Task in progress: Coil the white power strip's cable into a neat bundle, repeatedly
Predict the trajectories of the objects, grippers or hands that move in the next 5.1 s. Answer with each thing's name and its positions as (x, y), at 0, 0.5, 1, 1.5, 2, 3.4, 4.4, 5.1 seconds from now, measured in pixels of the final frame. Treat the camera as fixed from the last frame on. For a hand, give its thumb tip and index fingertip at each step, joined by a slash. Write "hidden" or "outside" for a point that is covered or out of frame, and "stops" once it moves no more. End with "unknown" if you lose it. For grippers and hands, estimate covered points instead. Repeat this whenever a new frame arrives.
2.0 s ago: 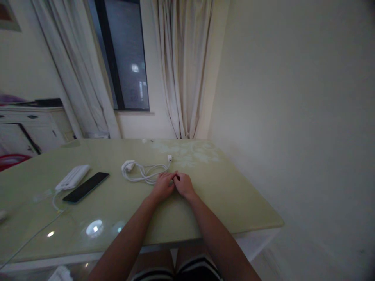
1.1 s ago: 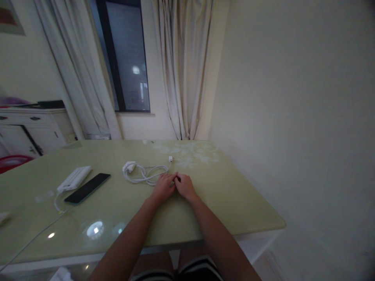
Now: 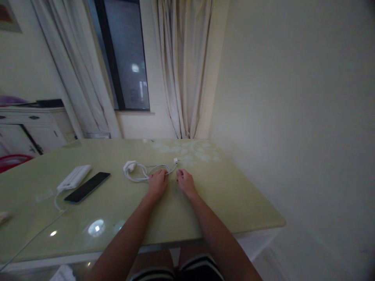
white power strip with cable: (131, 166) (142, 174) (154, 172) (166, 176) (168, 177) (168, 187) (165, 192) (167, 195)
left hand: (167, 175)/(169, 175) (169, 172)/(172, 167) (161, 170)/(155, 168) (162, 169)/(160, 166) (165, 171)/(163, 166) (163, 164)/(161, 168) (160, 169)/(160, 166) (156, 169)/(162, 170)
right hand: (177, 171)/(176, 173) (197, 163)/(196, 163) (205, 161)/(201, 162) (196, 162)/(192, 163) (192, 163)/(189, 165) (189, 163)/(184, 170) (193, 166)/(192, 168) (188, 166)/(185, 168)

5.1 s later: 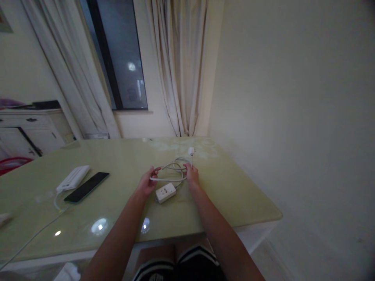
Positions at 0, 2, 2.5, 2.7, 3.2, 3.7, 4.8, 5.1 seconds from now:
white power strip with cable: (166, 192) (165, 194) (164, 194) (163, 194) (164, 193) (165, 194) (173, 174) (177, 169)
right hand: (187, 164)/(184, 166) (179, 170)/(179, 173) (179, 170)/(179, 174) (179, 170)/(179, 173) (181, 169)/(180, 173) (187, 165)/(185, 169) (182, 167)/(182, 172) (184, 166)/(185, 170)

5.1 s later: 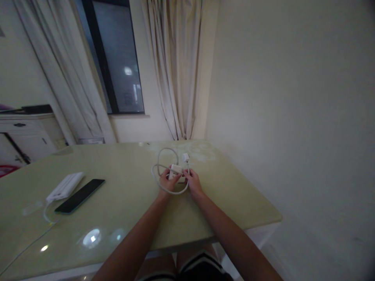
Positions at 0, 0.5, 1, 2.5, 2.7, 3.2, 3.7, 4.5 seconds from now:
white power strip with cable: (176, 173) (176, 174) (181, 172) (185, 170) (185, 171) (185, 171) (187, 170) (200, 172)
left hand: (180, 173)/(173, 167) (175, 174)/(174, 168) (176, 175)/(174, 172) (155, 168)/(154, 171) (155, 167)/(156, 171) (155, 168)/(156, 171) (155, 167)/(155, 172) (166, 171)/(169, 168)
right hand: (183, 170)/(184, 174) (180, 173)/(178, 172) (185, 170)/(184, 168) (188, 168)/(188, 164) (188, 167)/(188, 164) stops

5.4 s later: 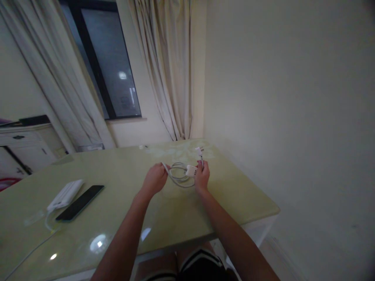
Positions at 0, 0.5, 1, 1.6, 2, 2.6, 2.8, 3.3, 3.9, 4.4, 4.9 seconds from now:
white power strip with cable: (191, 171) (173, 190) (135, 169) (151, 173) stops
left hand: (170, 169)/(172, 171) (170, 192)/(164, 191) (138, 172)/(138, 174) (162, 169)/(171, 173) unknown
right hand: (200, 162)/(197, 164) (211, 161)/(207, 163) (223, 162)/(223, 161) (193, 167)/(193, 171) (192, 175)/(189, 171) (191, 174)/(188, 168) (188, 172)/(186, 168) (183, 180)/(181, 175) (181, 183)/(179, 179) (181, 177)/(182, 174) (182, 174)/(182, 172)

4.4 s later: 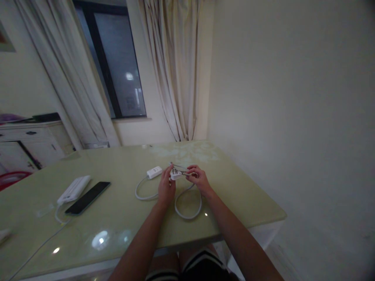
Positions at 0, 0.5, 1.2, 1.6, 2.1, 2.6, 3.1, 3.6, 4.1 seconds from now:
left hand: (172, 180)/(174, 165) (171, 179)/(173, 168) (175, 175)/(175, 174) (165, 171)/(163, 170) (171, 174)/(170, 173) (174, 175)/(172, 174) (174, 175)/(173, 174) (172, 175)/(172, 181) (172, 177)/(174, 182)
right hand: (186, 178)/(186, 175) (186, 174)/(187, 173) (186, 174)/(190, 175) (184, 176)/(189, 176) (186, 175)/(190, 175) (189, 175)/(191, 174) (193, 167)/(198, 171) (187, 174)/(186, 170) (186, 179)/(183, 175)

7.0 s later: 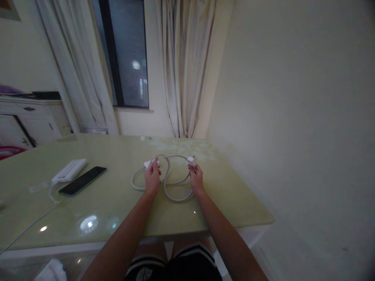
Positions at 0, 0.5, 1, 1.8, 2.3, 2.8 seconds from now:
right hand: (190, 165)/(188, 167) (193, 165)/(192, 167) (197, 164)/(196, 167) (212, 162)/(212, 163) (186, 163)/(188, 158) (171, 178)/(167, 175)

